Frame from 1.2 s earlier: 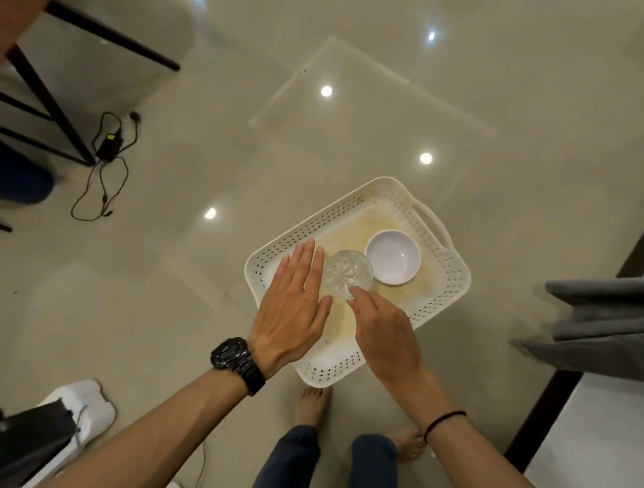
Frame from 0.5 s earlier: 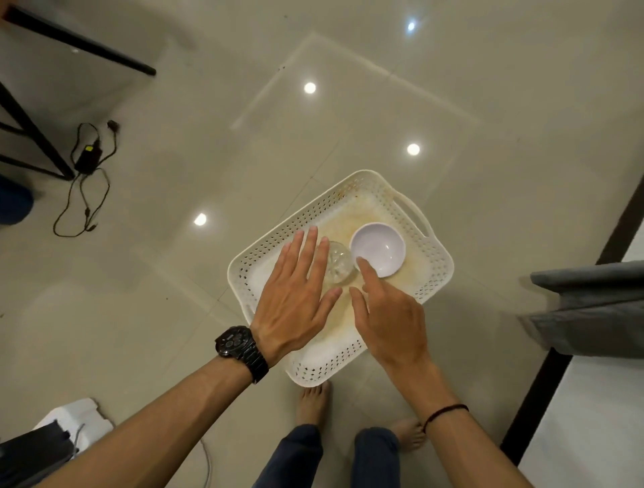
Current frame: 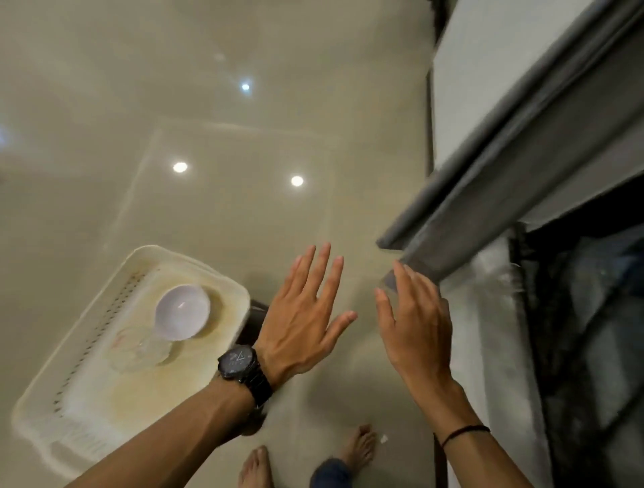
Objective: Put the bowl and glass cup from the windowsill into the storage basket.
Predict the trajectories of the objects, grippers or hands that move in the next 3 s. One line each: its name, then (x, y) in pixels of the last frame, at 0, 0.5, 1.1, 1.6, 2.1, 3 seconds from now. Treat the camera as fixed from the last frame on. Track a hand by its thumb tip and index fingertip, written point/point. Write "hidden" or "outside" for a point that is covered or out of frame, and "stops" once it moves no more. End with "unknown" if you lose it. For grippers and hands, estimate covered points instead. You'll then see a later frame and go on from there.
clear glass cup: hidden (533, 280) (509, 283) (445, 269) (195, 295) (124, 403)
left hand: (353, 307)/(335, 255) (510, 325)/(499, 283) (465, 330)/(459, 293) (422, 304)/(407, 263) (155, 307)/(126, 255) (49, 404)/(28, 365)
right hand: (381, 289)/(399, 264) (509, 304)/(543, 285) (508, 298)/(506, 294) (449, 295)/(446, 290) (214, 323)/(213, 314) (180, 433)/(153, 424)

